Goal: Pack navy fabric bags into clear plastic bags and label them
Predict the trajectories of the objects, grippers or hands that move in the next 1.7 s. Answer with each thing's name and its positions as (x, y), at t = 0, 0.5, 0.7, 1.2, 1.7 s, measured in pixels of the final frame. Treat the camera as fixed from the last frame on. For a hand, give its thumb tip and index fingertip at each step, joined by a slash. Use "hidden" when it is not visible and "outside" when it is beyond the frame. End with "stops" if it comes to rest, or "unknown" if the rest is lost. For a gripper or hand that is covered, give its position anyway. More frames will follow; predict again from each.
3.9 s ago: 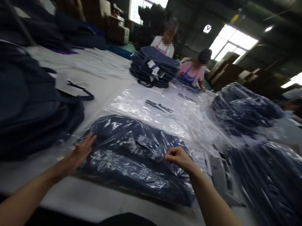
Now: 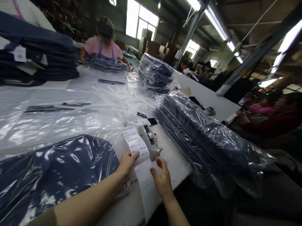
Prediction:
white barcode label sheet: (135, 144) (133, 140) (134, 140) (127, 143) (127, 143)
small white barcode sticker: hidden hidden (139, 152) (107, 156) outside
left hand: (138, 152)/(140, 151) (134, 147)/(138, 148) (133, 146)/(137, 148) (102, 209)/(108, 205) outside
right hand: (148, 169)/(152, 158) (141, 156)/(141, 152) (144, 154)/(142, 153) (107, 156)/(111, 147) outside

